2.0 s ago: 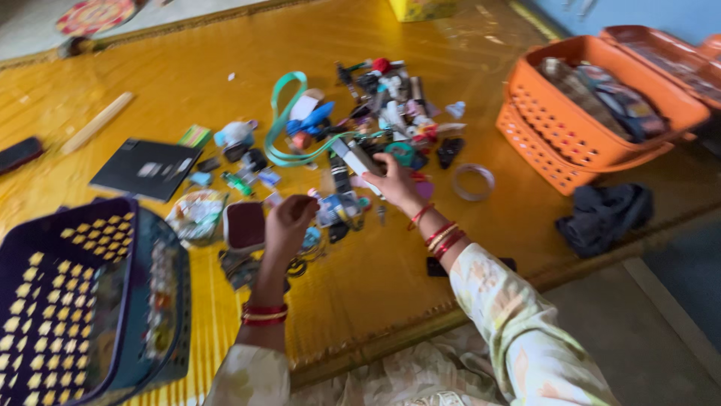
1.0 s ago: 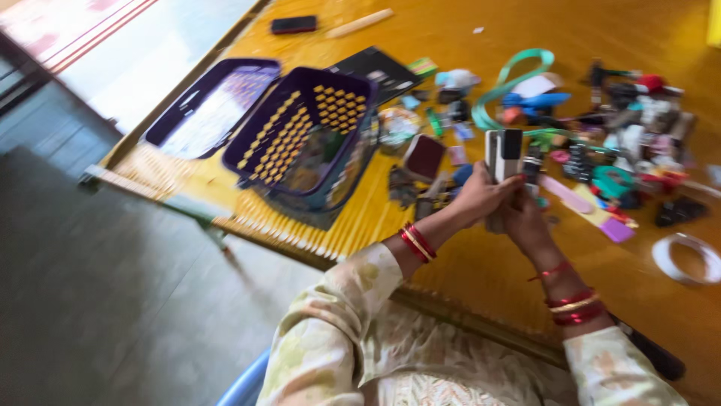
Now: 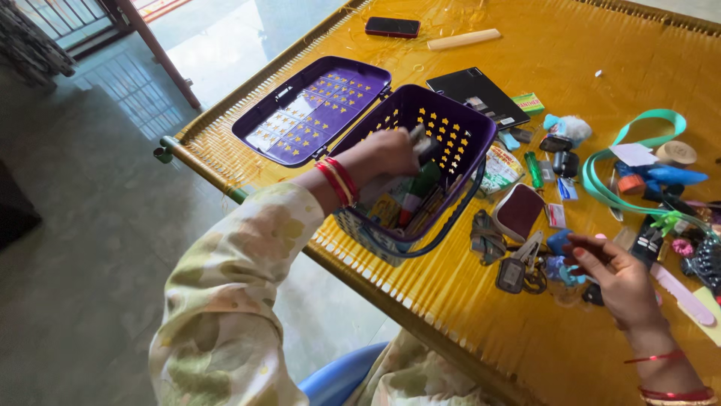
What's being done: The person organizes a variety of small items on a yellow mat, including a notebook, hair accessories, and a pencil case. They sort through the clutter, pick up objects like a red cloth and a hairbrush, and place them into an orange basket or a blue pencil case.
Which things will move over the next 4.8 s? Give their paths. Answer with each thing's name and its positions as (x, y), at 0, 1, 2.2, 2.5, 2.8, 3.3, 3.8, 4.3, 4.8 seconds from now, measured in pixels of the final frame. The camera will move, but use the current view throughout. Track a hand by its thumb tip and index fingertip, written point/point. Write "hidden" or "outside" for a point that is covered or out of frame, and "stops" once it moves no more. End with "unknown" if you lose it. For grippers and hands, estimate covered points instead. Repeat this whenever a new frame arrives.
bundle of long grey and white nail files: (417, 151) (382, 181) stops
small printed packet: (590, 277) (590, 277) (590, 277) (590, 256) (595, 252) (559, 188) (421, 143) hidden hidden
left hand: (415, 169)/(399, 153) (557, 189)/(537, 155) (618, 249)/(617, 242) (622, 256)/(621, 243) (642, 273)/(640, 252) (588, 218)/(566, 224) (429, 155)/(415, 156) (441, 173)/(433, 171) (498, 144)/(485, 120)
right hand: (580, 253)/(571, 241) (629, 264)/(620, 252) (608, 286)/(629, 257) (646, 288)/(645, 268) (652, 283)/(663, 271) (644, 283)/(638, 269) (631, 283)/(627, 268) (626, 289)/(630, 272) (639, 262)/(645, 258)

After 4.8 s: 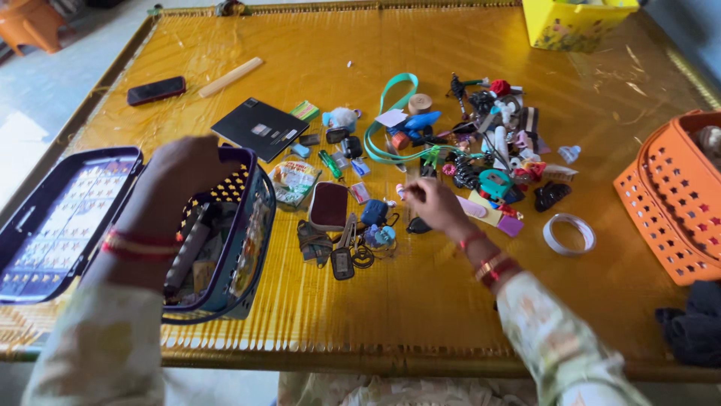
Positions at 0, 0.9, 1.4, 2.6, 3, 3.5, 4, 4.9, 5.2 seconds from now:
mint green lanyard strap: (385, 120) (398, 131) (403, 166) (437, 152) (439, 176) (482, 155) (445, 185) (487, 147) (443, 143)
left hand: (240, 170)/(222, 155) (427, 171)/(426, 122) (413, 157)/(412, 142) (428, 145)/(441, 156) (434, 156)/(442, 155) (424, 165)/(422, 160) (465, 179)/(455, 122) (463, 181)/(471, 183) (406, 135)/(414, 135)
right hand: (406, 194)/(409, 189) (438, 138)/(435, 141) (422, 163)/(422, 139) (484, 133)/(472, 103) (489, 121)/(480, 110) (552, 103)/(552, 92) (455, 138)/(449, 130) (571, 95)/(561, 85) (510, 126)/(504, 113)

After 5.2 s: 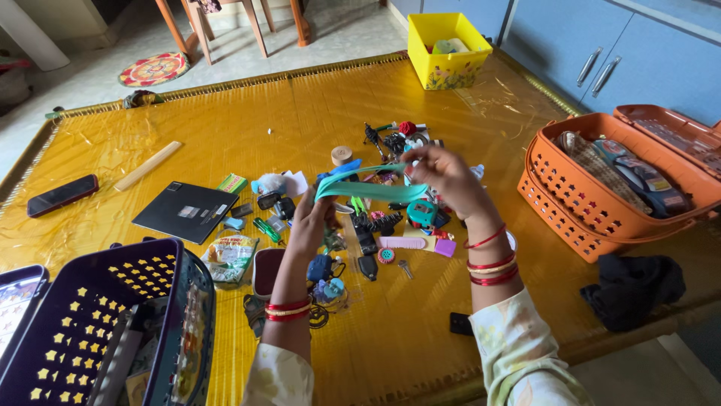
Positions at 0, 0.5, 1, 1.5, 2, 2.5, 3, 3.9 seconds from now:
mint green lanyard strap: (370, 187) (376, 232) (369, 215) (372, 209) (376, 215) (312, 239) (112, 300) (160, 338)
left hand: (327, 192)/(335, 190) (350, 210)/(348, 199) (367, 207)/(373, 202) (374, 205)/(376, 205) (392, 221)/(395, 210) (310, 258)/(303, 245) (119, 312)/(100, 309) (164, 320)/(152, 321)
right hand: (410, 170)/(404, 159) (347, 217)/(336, 188) (369, 185)/(356, 163) (370, 184)/(368, 165) (383, 184)/(375, 166) (341, 206)/(335, 201) (333, 208)/(327, 206) (338, 213)/(332, 210)

